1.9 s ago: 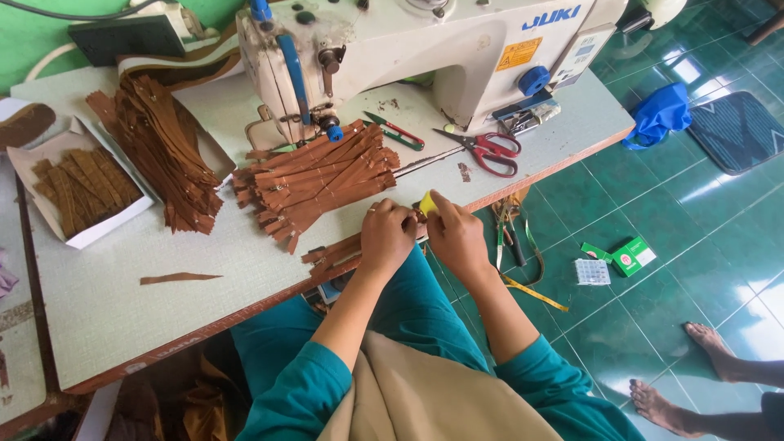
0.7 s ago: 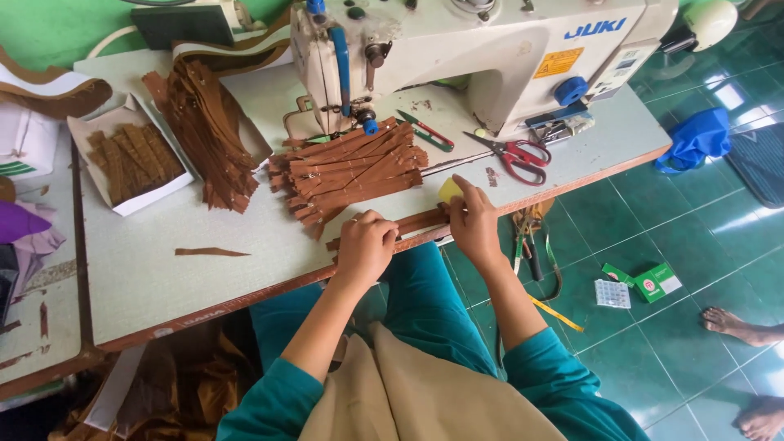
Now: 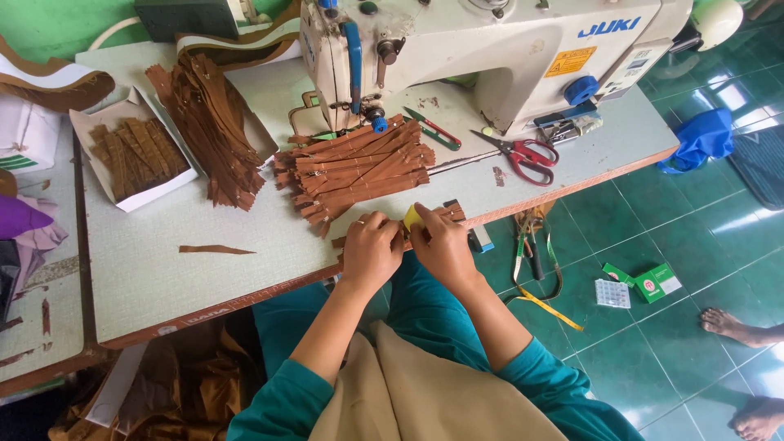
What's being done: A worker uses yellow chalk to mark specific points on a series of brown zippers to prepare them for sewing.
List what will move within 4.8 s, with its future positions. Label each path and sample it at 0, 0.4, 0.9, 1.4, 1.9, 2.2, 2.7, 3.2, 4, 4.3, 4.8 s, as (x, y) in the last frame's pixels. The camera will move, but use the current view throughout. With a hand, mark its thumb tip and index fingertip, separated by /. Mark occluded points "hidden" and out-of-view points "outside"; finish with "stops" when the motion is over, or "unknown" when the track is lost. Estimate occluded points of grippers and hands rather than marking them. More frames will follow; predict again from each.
yellow tailor's chalk: (413, 217) (411, 212) (410, 227) (423, 198) (420, 201) (399, 221) (392, 217) (393, 231) (409, 203) (407, 203) (366, 233)
brown zipper: (403, 230) (403, 228) (403, 229) (405, 227) (395, 231) (390, 233) (389, 232) (388, 232) (386, 236) (384, 236) (394, 231)
left hand: (399, 231)/(400, 233) (399, 230)/(401, 232) (401, 229)/(402, 230) (399, 232)/(400, 230) (383, 236)/(387, 233) (384, 235)/(387, 232) (385, 234)/(385, 234) (389, 232)/(386, 233) (349, 250)/(357, 243) stops
right hand: (416, 224)/(414, 204) (413, 222)/(412, 203) (416, 237)/(415, 218) (430, 206)/(431, 182) (426, 208)/(426, 186) (401, 230)/(399, 209) (397, 226)/(396, 206) (402, 239)/(398, 221) (415, 209)/(416, 188) (414, 210)/(414, 190) (371, 241)/(369, 222)

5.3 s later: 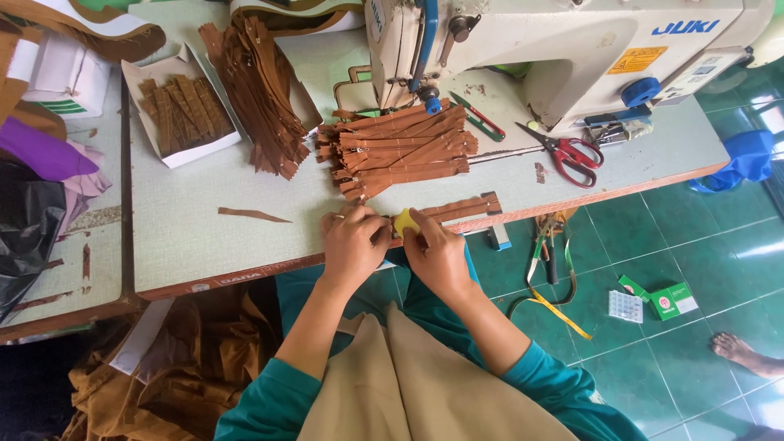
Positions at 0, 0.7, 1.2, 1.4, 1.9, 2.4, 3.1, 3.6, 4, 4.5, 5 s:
yellow tailor's chalk: (404, 222) (491, 188) (507, 178) (508, 180) (513, 178) (521, 176) (498, 195) (499, 197) (491, 208) (512, 180) (502, 189)
brown zipper: (429, 217) (425, 221) (431, 218) (433, 219) (432, 218) (453, 215) (416, 225) (415, 226) (416, 225) (417, 225) (445, 214)
left hand: (387, 225)/(389, 226) (388, 249)/(384, 229) (388, 225)/(385, 222) (385, 223)/(381, 228) (377, 222)/(375, 227) (457, 212)/(455, 209) (478, 210)/(477, 207) (477, 207)/(479, 207) (480, 209)/(480, 208) (481, 209)/(479, 206) (434, 220)/(434, 216)
right hand: (411, 230)/(411, 211) (482, 215)/(480, 197) (500, 200)/(500, 184) (496, 201)/(501, 182) (492, 203)/(507, 182) (498, 200)/(513, 179) (501, 205)/(499, 185) (504, 206)/(503, 187) (495, 218)/(495, 200) (510, 197)/(502, 189) (493, 201)/(495, 200)

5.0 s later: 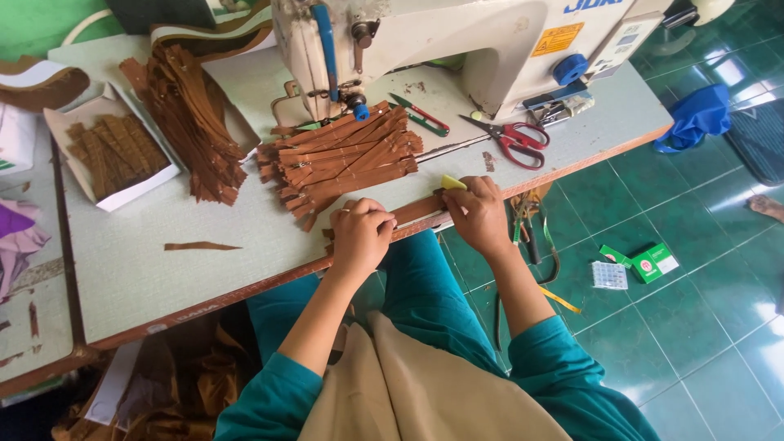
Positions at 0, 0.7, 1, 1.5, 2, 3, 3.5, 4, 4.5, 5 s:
yellow tailor's chalk: (452, 183) (404, 211) (396, 213) (400, 222) (421, 198) (400, 191) (388, 216) (377, 212) (384, 226) (389, 199)
brown zipper: (401, 216) (393, 221) (391, 222) (390, 222) (395, 219) (384, 223) stops
left hand: (391, 223)/(391, 219) (395, 223)/(389, 220) (394, 221)/(389, 222) (396, 222)/(388, 223) (391, 220)/(388, 224) (372, 231)/(376, 226) stops
right hand: (446, 196)/(447, 194) (409, 219)/(403, 197) (404, 221)/(394, 201) (408, 233)/(400, 211) (430, 211)/(411, 197) (403, 210)/(397, 203) (394, 227)/(388, 204) (385, 221)/(379, 202) (392, 236)/(385, 218) (396, 206)/(389, 183)

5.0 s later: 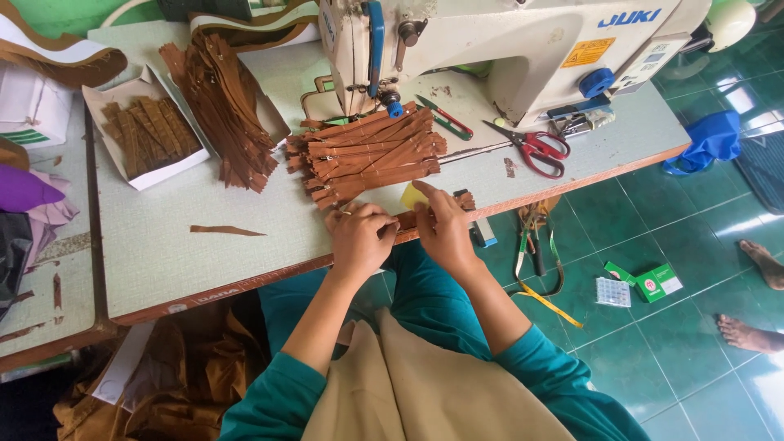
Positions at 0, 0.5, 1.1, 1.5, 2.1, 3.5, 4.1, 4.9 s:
yellow tailor's chalk: (413, 196) (406, 198) (369, 221) (376, 224) (488, 172) (422, 126) (409, 158) (361, 146)
brown zipper: (403, 222) (392, 226) (400, 218) (400, 217) (410, 218) (371, 154) hidden hidden
left hand: (397, 224)/(395, 222) (360, 233)/(362, 227) (362, 228)/(361, 228) (365, 226)/(360, 230) (366, 238)/(363, 228) (333, 170)/(338, 147) (271, 162)/(264, 140) (232, 162)/(224, 139)
right hand: (420, 204)/(414, 180) (413, 207)/(407, 185) (376, 231)/(370, 213) (381, 236)/(381, 217) (481, 190)/(477, 181) (418, 143)/(415, 132) (405, 184)/(400, 166) (361, 164)/(361, 159)

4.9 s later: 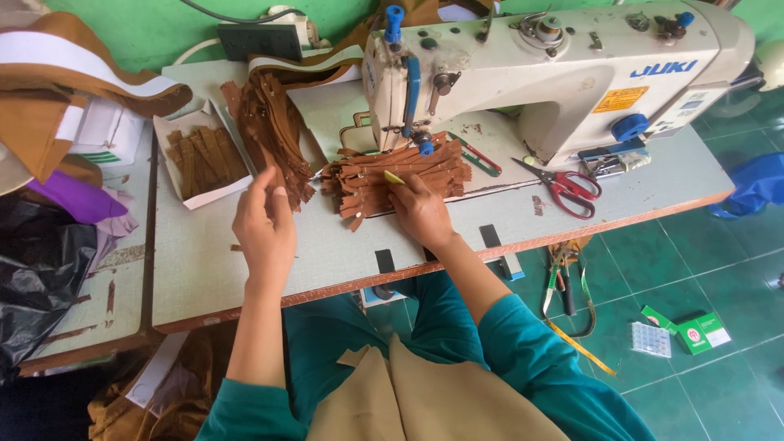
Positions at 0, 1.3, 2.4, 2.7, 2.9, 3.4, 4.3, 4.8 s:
yellow tailor's chalk: (393, 178) (521, 205) (527, 205) (527, 204) (541, 205) (528, 207) (482, 230) (496, 238)
brown zipper: (272, 153) (437, 246) (440, 247) (421, 253) (421, 254) (415, 256) stops
left hand: (276, 189)/(271, 169) (390, 261)/(388, 245) (406, 257)/(399, 244) (482, 241)/(483, 237) stops
right hand: (392, 194)/(392, 189) (512, 223)/(512, 213) (492, 229)/(516, 211) (491, 227)/(514, 210) (512, 223)/(528, 211) (497, 232)/(517, 213) (484, 232)/(478, 215) (499, 247)/(501, 225)

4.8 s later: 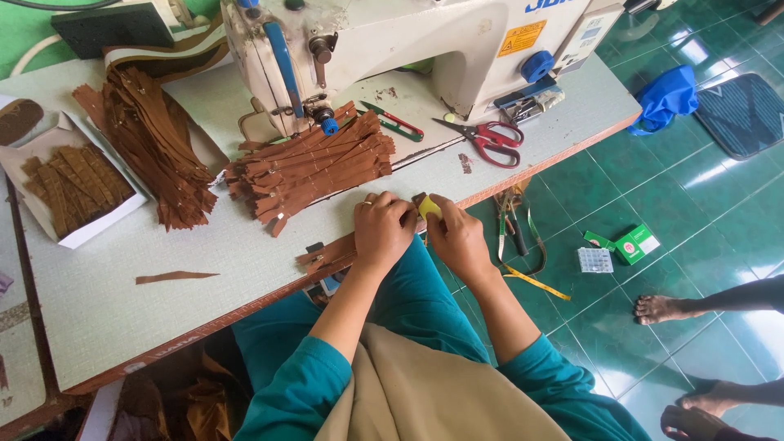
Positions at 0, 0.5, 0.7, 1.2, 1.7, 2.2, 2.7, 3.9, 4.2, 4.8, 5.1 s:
yellow tailor's chalk: (429, 207) (444, 184) (436, 188) (440, 188) (441, 199) (445, 191) (376, 214) (377, 226) (393, 216) (390, 215) (368, 219)
brown zipper: (353, 246) (353, 246) (353, 244) (378, 223) (380, 222) (375, 222) (370, 228) (372, 230) (374, 228) (362, 232) (359, 233)
left hand: (413, 211)/(411, 208) (412, 211)/(412, 210) (412, 211)/(411, 209) (376, 228)/(380, 221) (375, 229)/(375, 223) (369, 232)/(368, 226) (370, 228)/(368, 225) (373, 226)/(368, 229) (370, 228)/(369, 228) (351, 239)/(352, 236) (353, 238)/(353, 236)
right hand: (433, 216)/(430, 193) (454, 196)/(437, 184) (438, 205)/(426, 201) (445, 201)/(431, 202) (452, 221)/(426, 207) (453, 211)/(430, 195) (381, 225)/(375, 201) (387, 239)/(383, 218) (404, 228)/(385, 206) (401, 229)/(383, 228) (374, 228)/(369, 203)

